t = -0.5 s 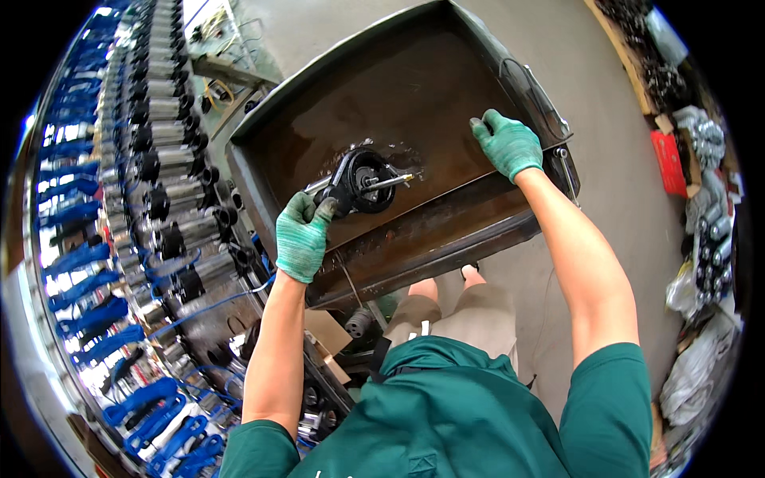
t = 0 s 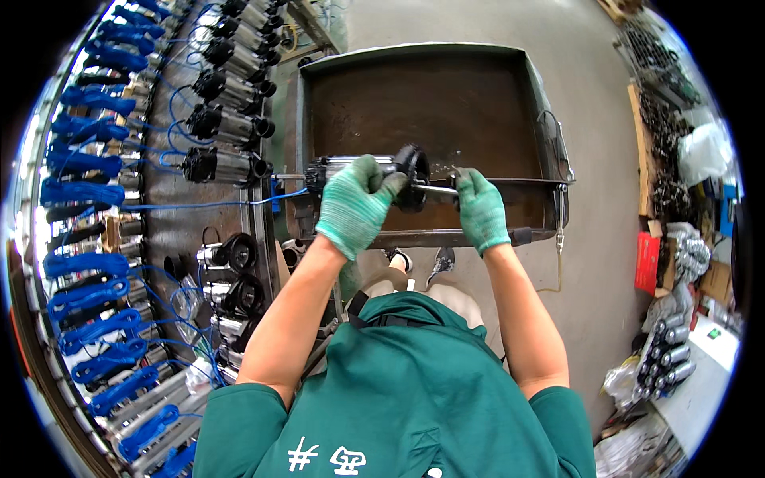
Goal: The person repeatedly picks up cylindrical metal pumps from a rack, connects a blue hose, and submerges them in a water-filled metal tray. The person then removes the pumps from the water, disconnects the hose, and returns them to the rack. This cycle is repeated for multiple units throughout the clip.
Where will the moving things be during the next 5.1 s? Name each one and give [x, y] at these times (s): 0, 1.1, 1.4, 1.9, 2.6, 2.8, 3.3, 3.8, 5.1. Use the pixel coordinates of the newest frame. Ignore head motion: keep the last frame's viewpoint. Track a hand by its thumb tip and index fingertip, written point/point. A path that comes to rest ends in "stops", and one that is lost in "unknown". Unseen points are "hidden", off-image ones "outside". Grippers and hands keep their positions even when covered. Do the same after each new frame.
steel cylindrical pump with black ends: [365, 178] [392, 219] stops
metal tube with brass fitting: [438, 189] [466, 220] [471, 221] [480, 222] [480, 222] [480, 222] [480, 222] [480, 222] hidden
short metal rod tool: [288, 177] [316, 228] [323, 226] [335, 224] [331, 225] [338, 223] [333, 224] [332, 225] [314, 233]
left hand: [402, 181]/[375, 192] [411, 229]/[400, 214] [314, 243]/[310, 220] [321, 237]/[324, 223] [322, 237]/[319, 222] [327, 215]/[328, 219] [322, 237]/[322, 224] [320, 228]/[321, 219] [304, 221]/[310, 222]
right hand: [458, 173]/[455, 178] [476, 209]/[476, 214] [435, 198]/[439, 188] [426, 203]/[424, 198] [429, 202]/[428, 198] stops

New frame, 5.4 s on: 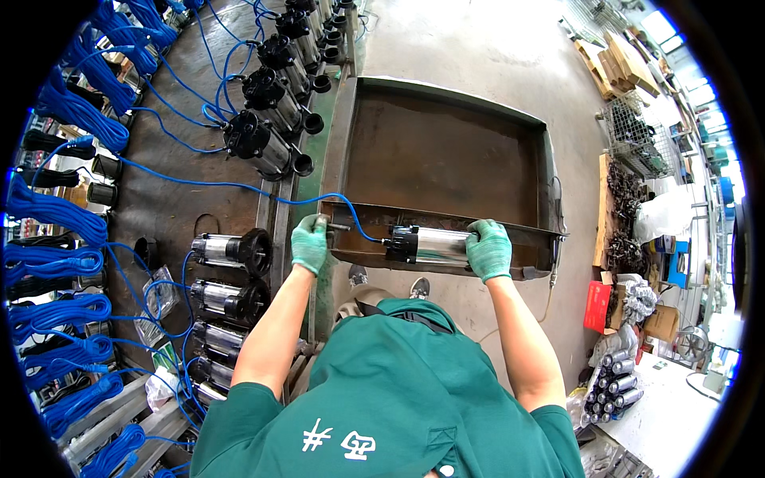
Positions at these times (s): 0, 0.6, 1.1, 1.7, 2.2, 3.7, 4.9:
blue cable: [253, 189] [253, 189] [253, 189] [253, 189] [253, 189] [246, 189] [287, 229]
left hand: [322, 217]/[326, 218] [327, 222]/[326, 212] [397, 264]/[394, 231] [396, 263]/[390, 231] [400, 261]/[393, 230] [313, 198]/[306, 193] [303, 237]/[308, 220]
right hand: [473, 235]/[472, 229] [472, 231]/[471, 223] [489, 262]/[492, 253] [484, 233]/[477, 249] [488, 248]/[485, 260] [490, 261]/[490, 259] [500, 256]/[494, 249]

